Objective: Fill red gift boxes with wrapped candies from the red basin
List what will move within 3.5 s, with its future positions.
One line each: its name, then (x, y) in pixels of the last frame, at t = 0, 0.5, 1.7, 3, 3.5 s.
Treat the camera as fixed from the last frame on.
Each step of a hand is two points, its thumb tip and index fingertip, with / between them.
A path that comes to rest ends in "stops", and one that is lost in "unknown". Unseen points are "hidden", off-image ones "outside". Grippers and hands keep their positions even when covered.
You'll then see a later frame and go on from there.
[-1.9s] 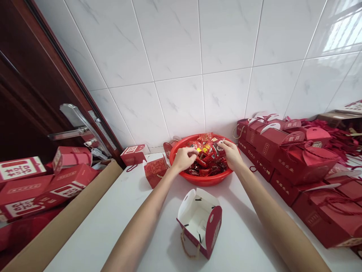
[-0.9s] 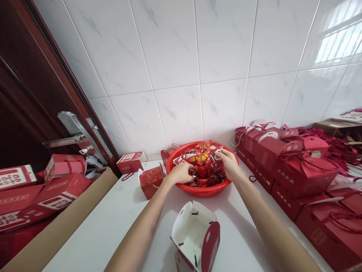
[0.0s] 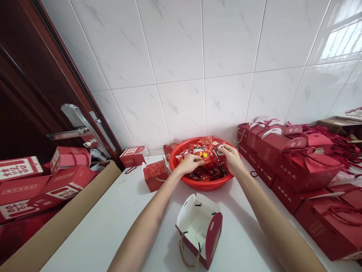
handful of red wrapped candies: (221, 150) (217, 153) (222, 151) (224, 148) (189, 205)
dark red wrapped candy: hidden hidden (207, 165) (203, 194) (191, 190)
left hand: (204, 162)/(205, 166) (205, 159)/(204, 166) (206, 166)/(210, 168) (197, 195)/(197, 194) (179, 203)/(185, 209)
right hand: (215, 146)/(217, 149) (213, 150)/(214, 150) (217, 147)/(219, 148) (223, 142)/(226, 143) (190, 201)/(196, 204)

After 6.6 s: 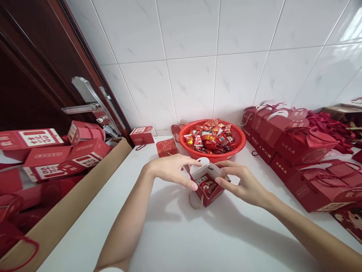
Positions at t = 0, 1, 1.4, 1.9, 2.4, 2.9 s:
red gift box with tan rope handles: (207, 185) (213, 187) (216, 185) (217, 185) stops
left hand: (197, 188)/(203, 165) (213, 180)/(205, 178) (213, 179)/(209, 173) (213, 180)/(211, 172) (213, 179)/(214, 172) (216, 178)/(218, 166)
right hand: (216, 178)/(220, 185) (218, 172)/(215, 164) (222, 165)/(223, 175) (232, 170)/(236, 167) (226, 171)/(235, 179) (238, 160)/(240, 163)

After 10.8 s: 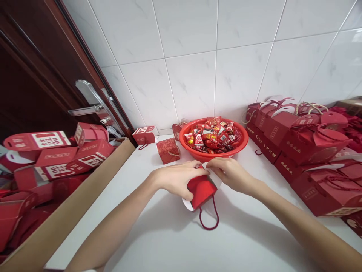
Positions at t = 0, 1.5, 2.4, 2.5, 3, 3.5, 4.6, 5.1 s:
red gift box with red rope handles: (200, 189) (206, 199) (209, 193) (208, 191) (205, 179) (206, 179) (202, 181) (202, 181)
left hand: (190, 198)/(208, 180) (183, 182)/(198, 167) (215, 218)/(211, 167) (213, 212)/(207, 168) (211, 189)/(198, 158) (205, 182)/(192, 157) (210, 159)/(209, 157) (210, 157)/(211, 158)
right hand: (212, 167)/(207, 172) (205, 195)/(208, 184) (229, 197)/(217, 182) (229, 194)/(216, 180) (227, 179)/(215, 169) (233, 157)/(229, 158) (218, 136)/(220, 139) (218, 138)/(220, 140)

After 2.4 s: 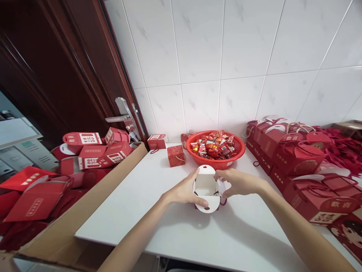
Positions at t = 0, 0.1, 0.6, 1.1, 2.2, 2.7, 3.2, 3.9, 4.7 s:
red gift box with red rope handles: (207, 190) (206, 189) (205, 180) (206, 180) (202, 181) stops
left hand: (210, 208)/(210, 169) (209, 205)/(207, 171) (209, 189)/(200, 163) (205, 182)/(196, 161) (211, 166)/(211, 164) (211, 164)/(212, 165) (216, 160)/(215, 158) (218, 160)/(221, 155) (215, 137)/(219, 143)
right hand: (224, 197)/(215, 183) (224, 194)/(214, 181) (223, 180)/(214, 172) (227, 161)/(225, 162) (219, 146)/(221, 148) (219, 147)/(220, 149) (218, 147)/(220, 150) (217, 144)/(218, 152) (218, 149)/(220, 147)

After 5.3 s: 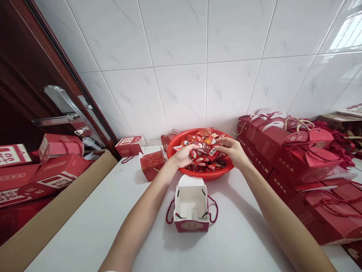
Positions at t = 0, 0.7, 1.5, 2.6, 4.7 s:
handful of red wrapped candies: (208, 150) (218, 146) (213, 145) (224, 146) (212, 157)
left hand: (202, 146)/(208, 147) (202, 146)/(200, 139) (201, 143)/(200, 140) (209, 173)/(210, 170) (206, 176)/(203, 170)
right hand: (213, 147)/(215, 142) (213, 137)/(215, 142) (209, 148)/(212, 142) (221, 139)/(223, 138) (214, 163)/(210, 161)

